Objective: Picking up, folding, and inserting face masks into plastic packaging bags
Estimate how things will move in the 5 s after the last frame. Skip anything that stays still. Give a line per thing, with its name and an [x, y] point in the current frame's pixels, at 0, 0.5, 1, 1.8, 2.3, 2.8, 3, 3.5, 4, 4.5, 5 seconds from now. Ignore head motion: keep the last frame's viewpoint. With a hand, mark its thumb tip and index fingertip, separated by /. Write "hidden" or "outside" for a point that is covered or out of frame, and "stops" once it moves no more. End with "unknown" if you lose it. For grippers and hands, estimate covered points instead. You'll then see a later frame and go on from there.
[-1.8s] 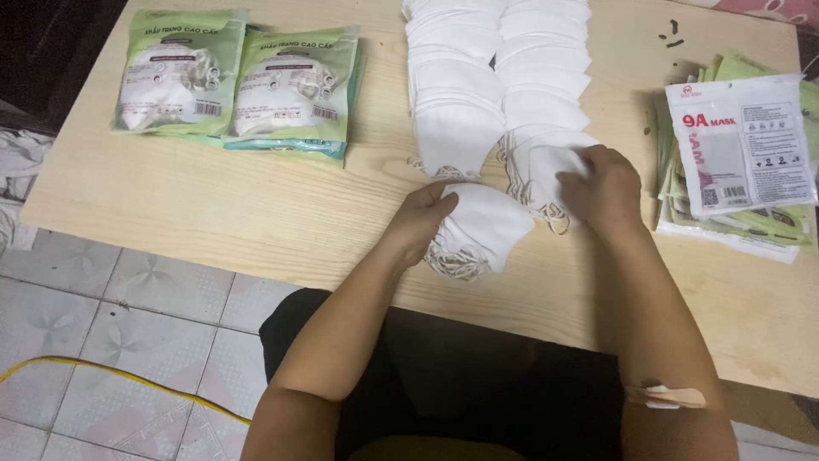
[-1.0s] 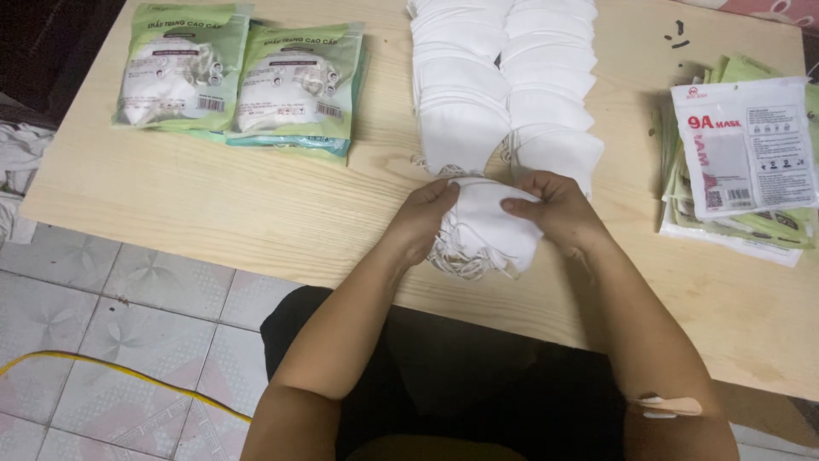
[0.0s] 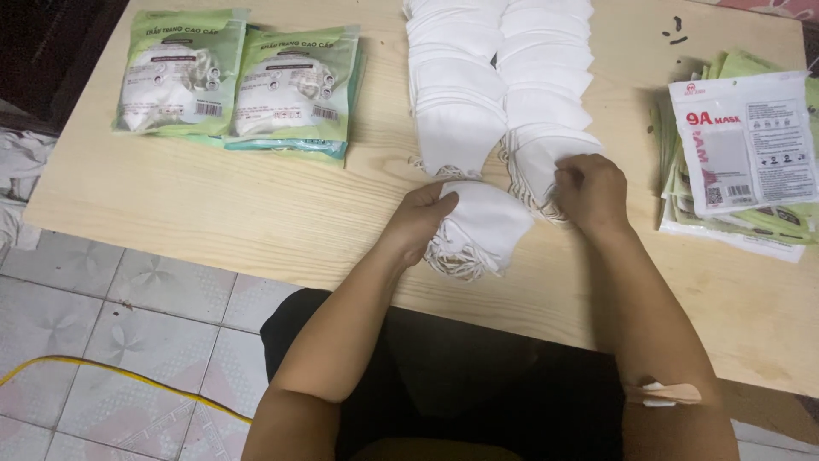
white face mask: [548, 173] [532, 189] [474, 214] [485, 216] [481, 218] hidden hidden hidden hidden hidden hidden
white face mask: hidden hidden hidden hidden [553, 164] [478, 213] [472, 215] [484, 216] [481, 221] hidden hidden
white face mask: hidden hidden hidden hidden hidden hidden hidden hidden [556, 158] [480, 219] [487, 218]
left hand: [459, 193]/[463, 188] [452, 190]/[463, 181] [452, 184]/[457, 182] [456, 184]/[460, 182] [451, 189]/[453, 187] [451, 186]/[458, 182] [449, 185]/[455, 184] [451, 206]/[450, 159] [446, 208]/[467, 199] [477, 181]/[475, 196] [458, 197]/[459, 190]
right hand: [564, 173]/[562, 164] [562, 188]/[561, 178] [497, 219]/[497, 213] [540, 176]/[537, 160] [567, 170]/[567, 160] [503, 227]/[503, 212] [491, 227]/[491, 215] [554, 183]/[558, 161] [570, 164]/[571, 153] [501, 224]/[496, 213] [550, 179]/[557, 158]

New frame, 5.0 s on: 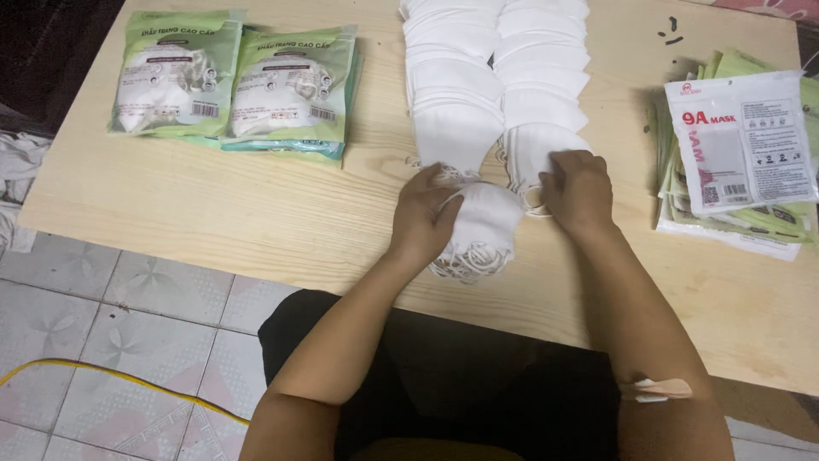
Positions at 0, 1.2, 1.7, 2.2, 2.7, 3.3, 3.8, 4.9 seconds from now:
stack of white face masks: [480, 228] [470, 226] [481, 223] [478, 226] [473, 228] [463, 184] [432, 157] [468, 208]
white face mask: hidden hidden hidden [553, 151] [477, 213] hidden hidden hidden
left hand: [456, 197]/[457, 190] [452, 179]/[467, 185] [455, 187]/[462, 186] [452, 187]/[456, 187] [448, 187]/[458, 187] [422, 162]/[428, 152] [388, 150]/[394, 139] [444, 180]/[454, 170]
right hand: [548, 178]/[554, 157] [500, 221]/[495, 214] [540, 179]/[545, 161] [570, 163]/[566, 155] [506, 228]/[500, 217] [526, 182]/[524, 165] [470, 231]/[484, 187] [504, 203]/[513, 186]

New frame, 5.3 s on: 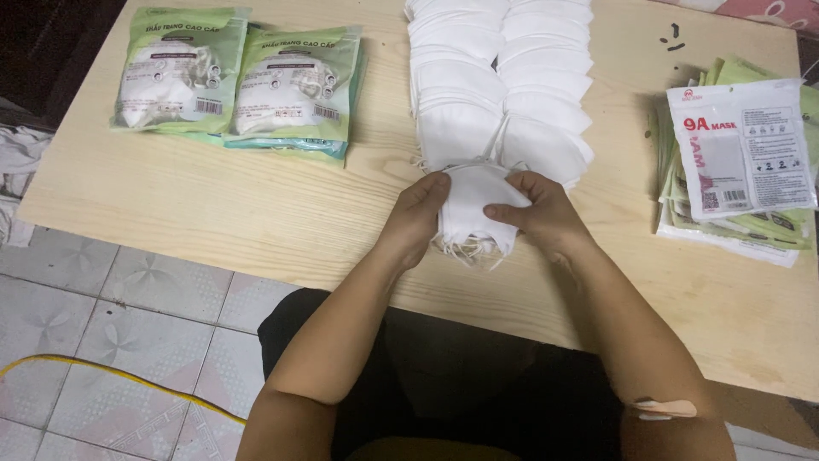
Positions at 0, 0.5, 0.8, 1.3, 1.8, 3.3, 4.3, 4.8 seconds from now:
white face mask: hidden hidden hidden [537, 155] [540, 160] [481, 215] stops
left hand: [445, 180]/[458, 175] [460, 191]/[465, 181] [457, 191]/[462, 183] stops
right hand: [481, 210]/[496, 195] [543, 169]/[582, 138] [545, 173]/[575, 146] [546, 181]/[572, 141] [559, 158]/[567, 148] [548, 180]/[584, 138] [561, 171]/[567, 148] [559, 172]/[570, 155]

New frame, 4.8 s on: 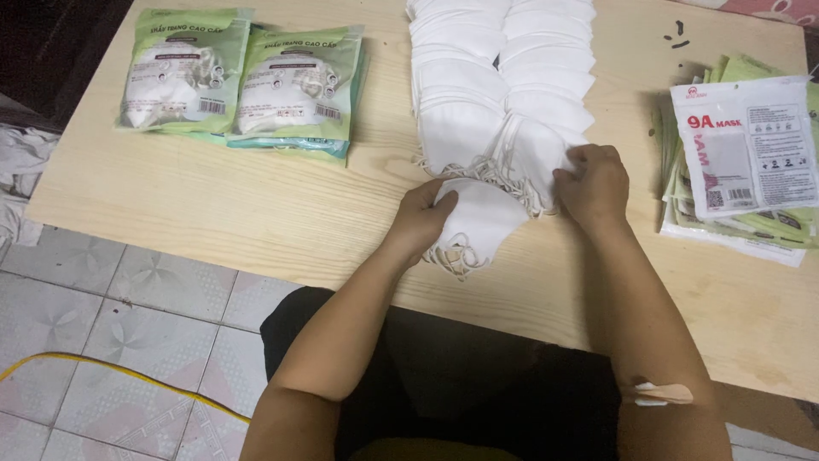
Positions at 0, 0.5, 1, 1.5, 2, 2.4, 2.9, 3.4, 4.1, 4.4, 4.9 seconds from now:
white face mask: [540, 156] [560, 147] [477, 210] [488, 215] [489, 219] [484, 220] hidden hidden hidden hidden hidden
white face mask: hidden hidden hidden hidden [535, 154] [551, 158] [491, 216] [491, 222] [487, 219] hidden hidden
white face mask: hidden hidden hidden hidden hidden hidden hidden [534, 154] [558, 146] [513, 193] [486, 214]
left hand: [456, 187]/[460, 177] [450, 192]/[460, 181] [441, 177]/[448, 179] [463, 191]/[460, 179] [461, 195]/[474, 177] [457, 194]/[467, 187] [457, 184]/[463, 186] [461, 189]/[465, 196] [458, 189]/[464, 195] [446, 186]/[454, 192] [455, 183]/[459, 187]
right hand: [563, 171]/[574, 154] [587, 147]/[610, 130] [508, 202]/[500, 189] [570, 158]/[579, 144] [558, 177]/[582, 144] [582, 152]/[586, 145] [512, 193]/[514, 186] [548, 179]/[578, 152] [597, 140]/[604, 136] [547, 173]/[545, 173] [514, 199]/[515, 196]

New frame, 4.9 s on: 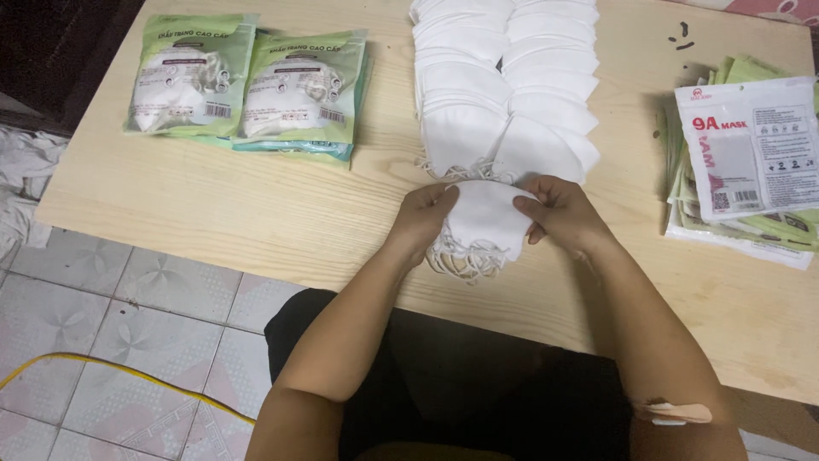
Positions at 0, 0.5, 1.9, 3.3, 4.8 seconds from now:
white face mask: hidden [535, 154] [494, 209] [491, 217] hidden
white face mask: hidden hidden hidden [533, 155] [493, 213]
right hand: [516, 201]/[517, 198] [547, 182]/[576, 149] [523, 198]/[522, 183] [544, 182]/[570, 151] [516, 203]/[523, 191]

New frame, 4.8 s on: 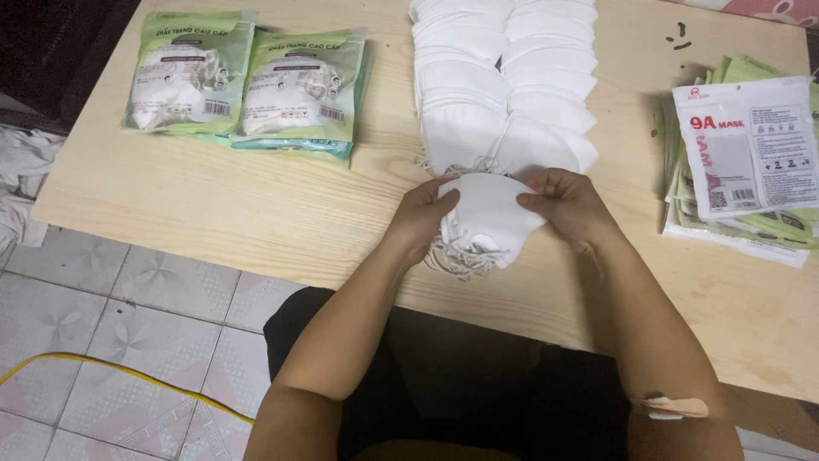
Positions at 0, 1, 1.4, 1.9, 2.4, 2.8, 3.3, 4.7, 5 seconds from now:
stack of white face masks: [485, 222] [489, 224] [488, 227] [475, 234] [484, 223] [472, 232] [481, 224] [478, 223] [469, 228]
white face mask: hidden [533, 154] [545, 157] [516, 196] [494, 210] [518, 196] [493, 206] [484, 217] hidden
white face mask: hidden hidden hidden hidden hidden hidden hidden [570, 158] [524, 189]
left hand: [461, 187]/[459, 180] [461, 206]/[458, 165] [458, 203]/[473, 187] [457, 171]/[468, 185] [461, 185]/[467, 185] [463, 180]/[471, 177] [461, 182]/[468, 176] [451, 184]/[459, 186] [452, 184]/[460, 183]
right hand: [516, 201]/[523, 190] [543, 182]/[570, 151] [570, 159]/[579, 150] [545, 179]/[548, 165] [533, 188]/[533, 178] [561, 172]/[559, 167] [542, 170]/[537, 167] [613, 145]/[620, 142] [549, 169]/[553, 163]

